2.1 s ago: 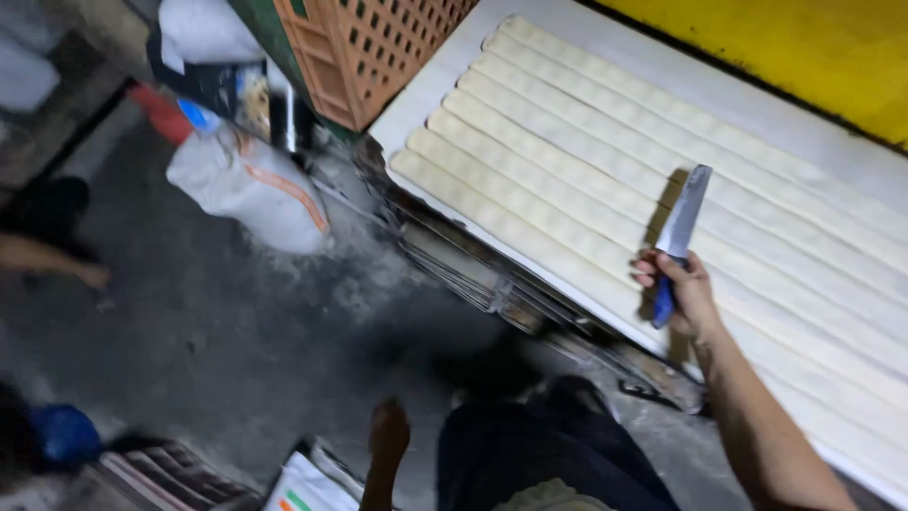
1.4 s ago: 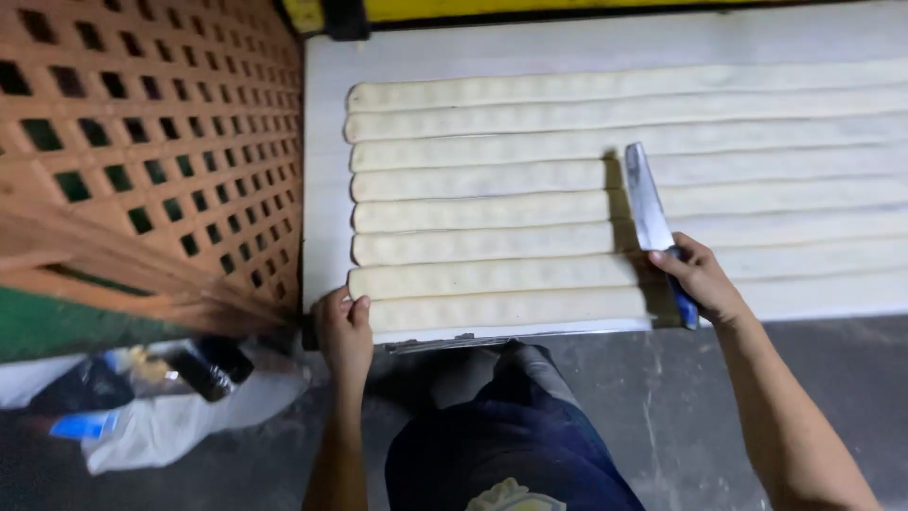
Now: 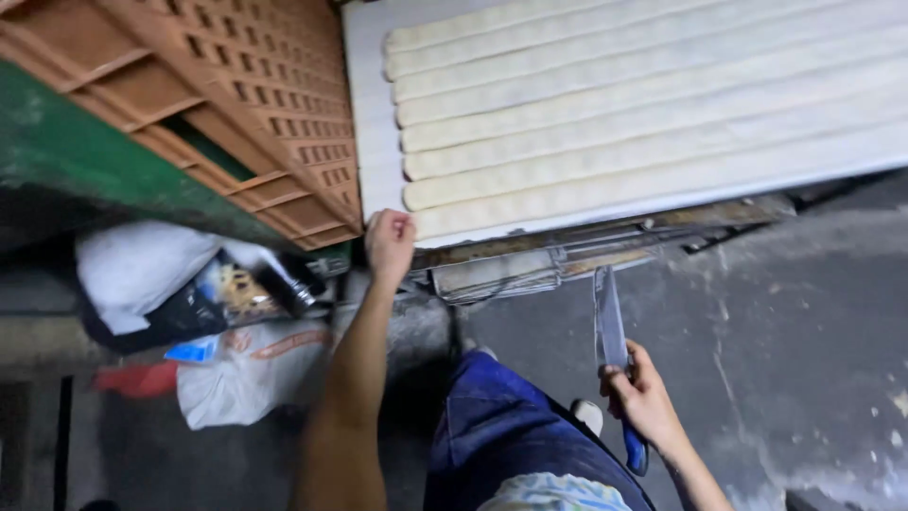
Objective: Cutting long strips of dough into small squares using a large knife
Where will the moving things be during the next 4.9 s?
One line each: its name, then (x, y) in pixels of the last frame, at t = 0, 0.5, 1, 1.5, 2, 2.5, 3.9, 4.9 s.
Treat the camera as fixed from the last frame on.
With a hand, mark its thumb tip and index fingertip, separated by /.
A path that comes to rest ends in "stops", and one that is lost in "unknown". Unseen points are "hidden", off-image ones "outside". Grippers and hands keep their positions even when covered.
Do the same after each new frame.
large knife with blue handle: (616, 362) (404, 119) (396, 80) (413, 113) (417, 149) (428, 235) (458, 272) (551, 243)
left hand: (409, 221)/(404, 219) (403, 224)/(407, 222) (390, 219)/(402, 223) (403, 231)/(400, 230) (412, 233)/(406, 232) (392, 214)/(400, 222) (434, 208)/(436, 208) (539, 183)/(524, 168)
right hand: (609, 368)/(612, 345) (404, 135)/(404, 80) (394, 85)/(396, 42) (397, 121)/(400, 68) (402, 155)/(402, 108) (422, 241)/(419, 198) (451, 296)/(455, 264) (543, 249)/(558, 267)

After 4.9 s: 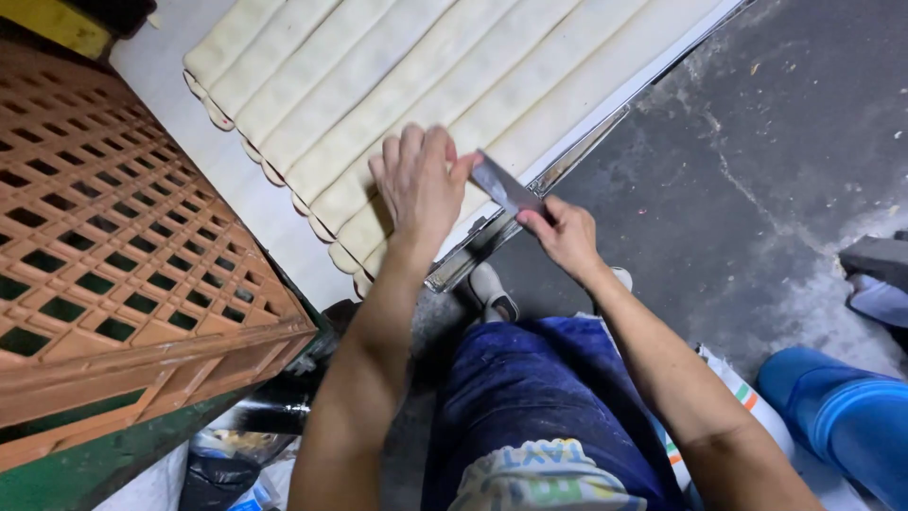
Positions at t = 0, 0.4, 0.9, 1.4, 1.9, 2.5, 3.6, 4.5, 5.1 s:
large knife with blue handle: (525, 203) (532, 186) (534, 233) (535, 264) (480, 257) (504, 266) (489, 285) (506, 206) (507, 222)
left hand: (476, 162)/(449, 160) (487, 134)/(461, 124) (453, 199)/(461, 198) (492, 224)/(467, 213) (419, 227)/(385, 222) (440, 236)/(408, 227) (434, 216)/(422, 220) (473, 145)/(435, 119) (477, 161)/(450, 138)
right hand: (521, 215)/(547, 224) (530, 196)/(550, 209) (555, 252)/(543, 229) (532, 285)/(546, 281) (495, 280)/(507, 275) (513, 288)/(519, 285) (494, 325)/(513, 345) (504, 224)/(537, 236) (505, 234)/(527, 244)

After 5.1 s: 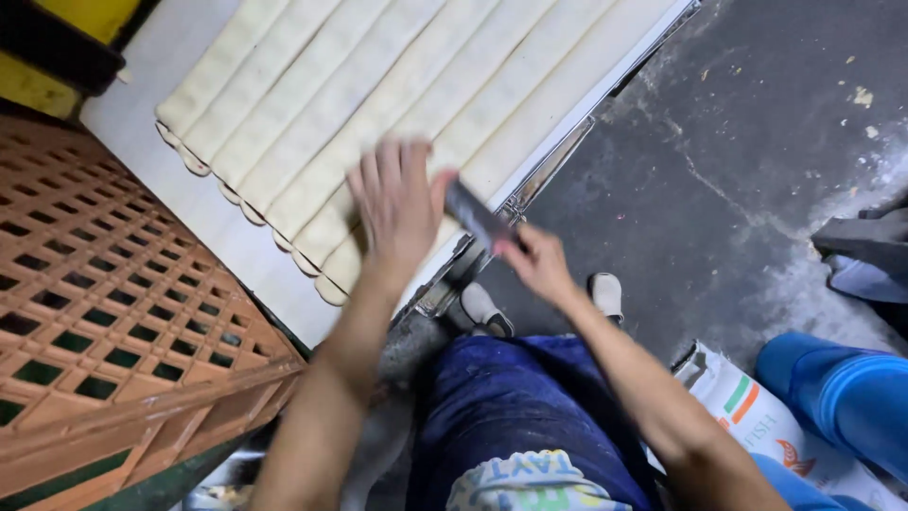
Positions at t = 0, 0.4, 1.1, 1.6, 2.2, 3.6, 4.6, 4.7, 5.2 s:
large knife with blue handle: (492, 231) (541, 175) (568, 236) (524, 259) (570, 205) (524, 311) (514, 279) (513, 263) (500, 244)
left hand: (457, 173)/(429, 152) (492, 89)/(462, 52) (457, 374)/(475, 362) (472, 321)/(473, 300) (466, 345)/(470, 333) (372, 262)/(377, 262) (468, 252)/(455, 255) (471, 243)/(458, 244) (470, 216)/(454, 218)
right hand: (492, 244)/(514, 252) (533, 205)/(535, 214) (555, 280)/(571, 246) (546, 310)/(504, 272) (527, 244)/(543, 255) (530, 356)/(556, 349) (521, 290)/(528, 285) (513, 271)/(524, 267) (504, 256)/(515, 256)

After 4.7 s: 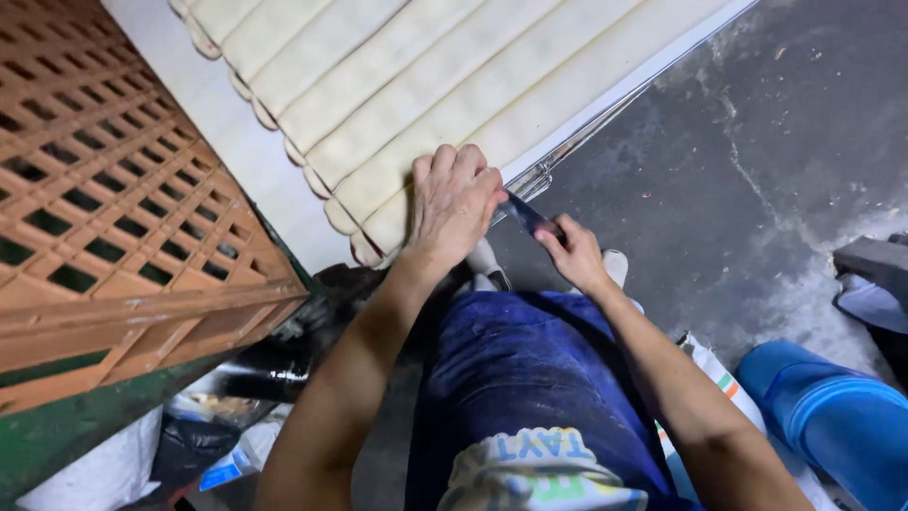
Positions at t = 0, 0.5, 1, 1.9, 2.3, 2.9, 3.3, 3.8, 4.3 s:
large knife with blue handle: (536, 224) (529, 201) (552, 139) (508, 173) (535, 217) (680, 286) (482, 191) (251, 83) (655, 244)
left hand: (505, 193)/(491, 192) (513, 162)/(494, 161) (537, 61)/(512, 53) (464, 108)/(409, 25) (518, 171)/(484, 102) (539, 270)/(541, 234) (367, 288)/(349, 263) (290, 151)/(266, 126) outside
right hand: (535, 232)/(547, 231) (531, 215)/(542, 217) (549, 168)/(563, 175) (518, 209)/(524, 199) (539, 245)/(544, 235) (664, 290)/(693, 273) (502, 248)/(505, 227) (293, 156)/(289, 97) (643, 297)/(661, 270)

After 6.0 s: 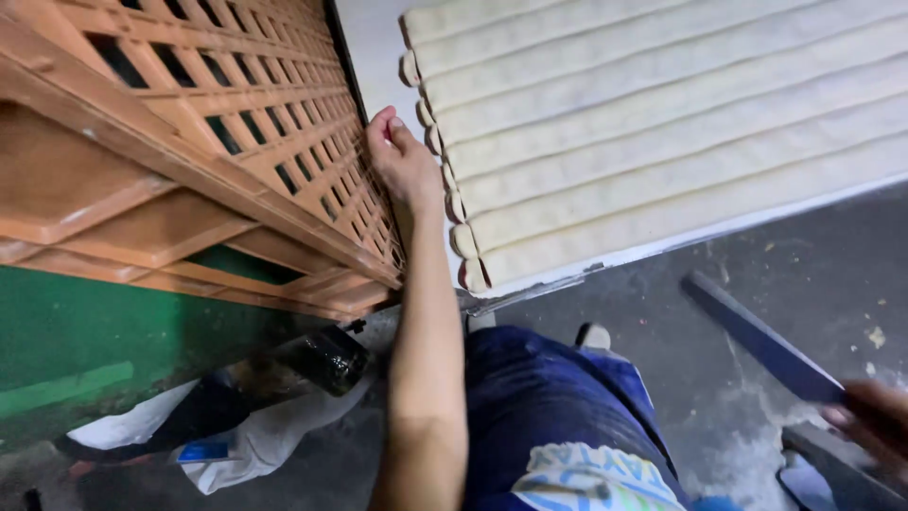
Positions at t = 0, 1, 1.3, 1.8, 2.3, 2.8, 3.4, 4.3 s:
large knife with blue handle: hidden (687, 337) (664, 322) (638, 324) (630, 312) (627, 308) (723, 271) (736, 257)
bunch of dough end trimmings: (400, 136) (394, 150) (428, 186) (439, 221) (454, 249) (466, 302) (444, 248) outside
left hand: (389, 121)/(388, 109) (402, 119)/(396, 137) (468, 164)/(439, 170) (450, 213)/(434, 194) (480, 248)/(456, 244) (478, 298)/(467, 278) (454, 222)/(446, 230) outside

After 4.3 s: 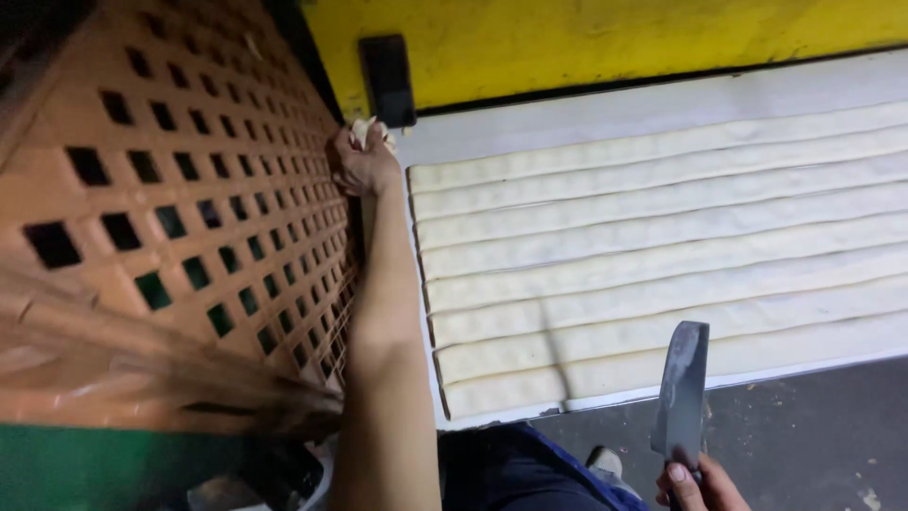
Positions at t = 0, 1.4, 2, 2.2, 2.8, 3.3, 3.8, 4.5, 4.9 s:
large knife with blue handle: (681, 419) (446, 246) (441, 230) (439, 218) (454, 282) (459, 371) outside (469, 239) (468, 231)
bunch of dough end trimmings: (366, 136) (377, 160) stops
left hand: (377, 130)/(356, 132) (445, 427)/(446, 408) (431, 422)/(437, 409) (439, 423)/(441, 404) (434, 417)/(436, 412) (442, 417)/(440, 413) (450, 418)/(446, 412) (461, 423)/(460, 410) (458, 421)/(457, 407)
right hand: (675, 466)/(671, 459) (448, 264)/(452, 211) (445, 242)/(444, 193) (447, 230)/(438, 182) (451, 304)/(447, 252) (459, 393)/(455, 333) outside/(525, 479) (466, 258)/(475, 205) (463, 244)/(470, 194)

